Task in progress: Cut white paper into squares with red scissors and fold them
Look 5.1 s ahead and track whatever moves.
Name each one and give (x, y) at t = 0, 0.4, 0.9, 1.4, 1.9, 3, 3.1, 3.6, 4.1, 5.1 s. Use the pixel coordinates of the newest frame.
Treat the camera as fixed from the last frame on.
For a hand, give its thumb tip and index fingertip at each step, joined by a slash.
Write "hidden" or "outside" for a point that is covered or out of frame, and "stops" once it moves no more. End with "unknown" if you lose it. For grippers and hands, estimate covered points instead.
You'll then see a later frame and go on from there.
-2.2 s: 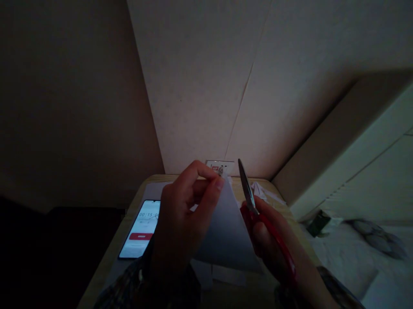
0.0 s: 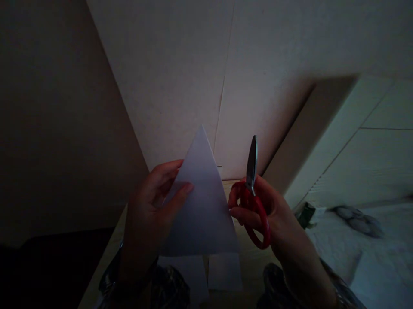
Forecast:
red-handled scissors: (250, 187) (249, 187) (287, 154) (301, 137) (297, 159) (261, 185) (265, 183) (272, 182) (249, 186) (245, 206)
folded white paper triangle: (199, 206) (203, 204) (223, 165) (193, 138) (199, 143) (205, 163) (216, 138) (229, 173) (212, 170) (152, 146)
left hand: (193, 182)/(189, 165) (196, 184)/(192, 167) (181, 176)/(168, 156) (204, 188)/(201, 175) (198, 186)/(192, 183) (163, 171)/(174, 161) (172, 171)/(160, 150) (187, 179)/(155, 151) (203, 182)/(199, 177) (185, 180)/(163, 170)
right hand: (223, 214)/(243, 198) (223, 208)/(243, 195) (252, 165)/(266, 163) (264, 142)/(274, 141) (249, 161)/(261, 162) (251, 190)/(262, 184) (245, 191)/(263, 187) (244, 197)/(262, 185) (216, 207)/(240, 188) (256, 219)/(236, 239)

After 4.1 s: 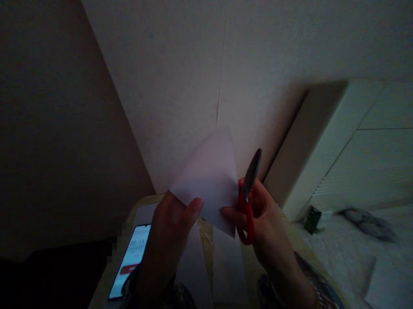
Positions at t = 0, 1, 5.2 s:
red-handled scissors: (247, 194) (244, 214) (244, 199)
folded white paper triangle: (210, 179) (152, 159) (147, 166)
left hand: (202, 192)/(198, 185) (184, 190)/(163, 181) (193, 203)/(178, 198)
right hand: (215, 216)/(238, 196) (255, 227)/(237, 248) (225, 217)/(232, 221)

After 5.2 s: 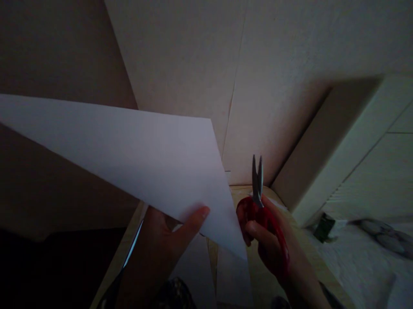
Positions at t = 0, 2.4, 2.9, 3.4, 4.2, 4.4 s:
red-handled scissors: (258, 202) (271, 199) (285, 240) (256, 210) (293, 209) (290, 212)
folded white paper triangle: (158, 161) (170, 162) (213, 192) (225, 202) (219, 242) (224, 246)
right hand: (239, 219)/(244, 224) (231, 214)/(250, 202) (255, 222)/(271, 227) (244, 216)/(255, 208) (273, 216)/(284, 204) (269, 221)/(274, 209)

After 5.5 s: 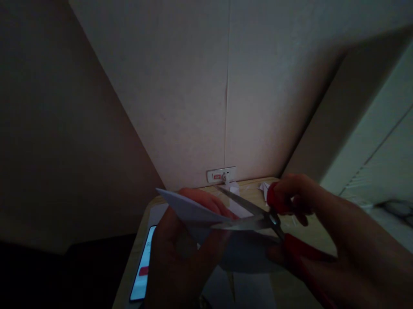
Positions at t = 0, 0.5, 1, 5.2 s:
red-handled scissors: (274, 221) (259, 228) (256, 226) (272, 229)
folded white paper triangle: (229, 240) (220, 240) (224, 237) (244, 238)
left hand: (228, 216)/(215, 221) (226, 214)/(211, 213) (229, 216)/(210, 220) (234, 207)/(224, 208)
right hand: (271, 234)/(271, 220) (259, 243)/(258, 219) (262, 237)/(258, 219) (270, 240)/(279, 230)

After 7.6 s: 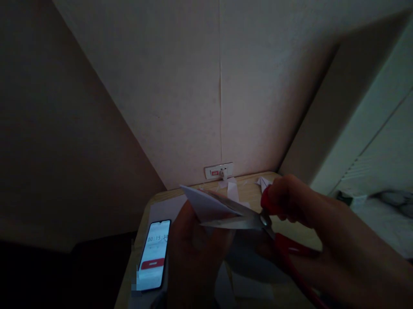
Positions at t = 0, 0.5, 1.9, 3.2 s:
red-handled scissors: (265, 221) (265, 220) hidden (255, 212)
folded white paper triangle: (237, 242) (235, 242) (231, 245) (224, 246)
left hand: (234, 207)/(221, 207) (234, 205)/(221, 207) (225, 211)/(213, 208) (205, 203)/(204, 208)

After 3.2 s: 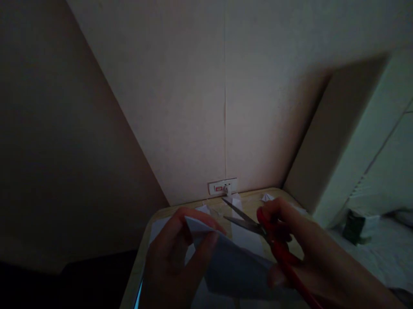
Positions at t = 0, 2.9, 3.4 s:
red-handled scissors: (265, 232) hidden (237, 223)
folded white paper triangle: (236, 270) (218, 239) (217, 240)
left hand: (214, 222)/(214, 227) (217, 208)/(205, 209) (217, 206)/(204, 211)

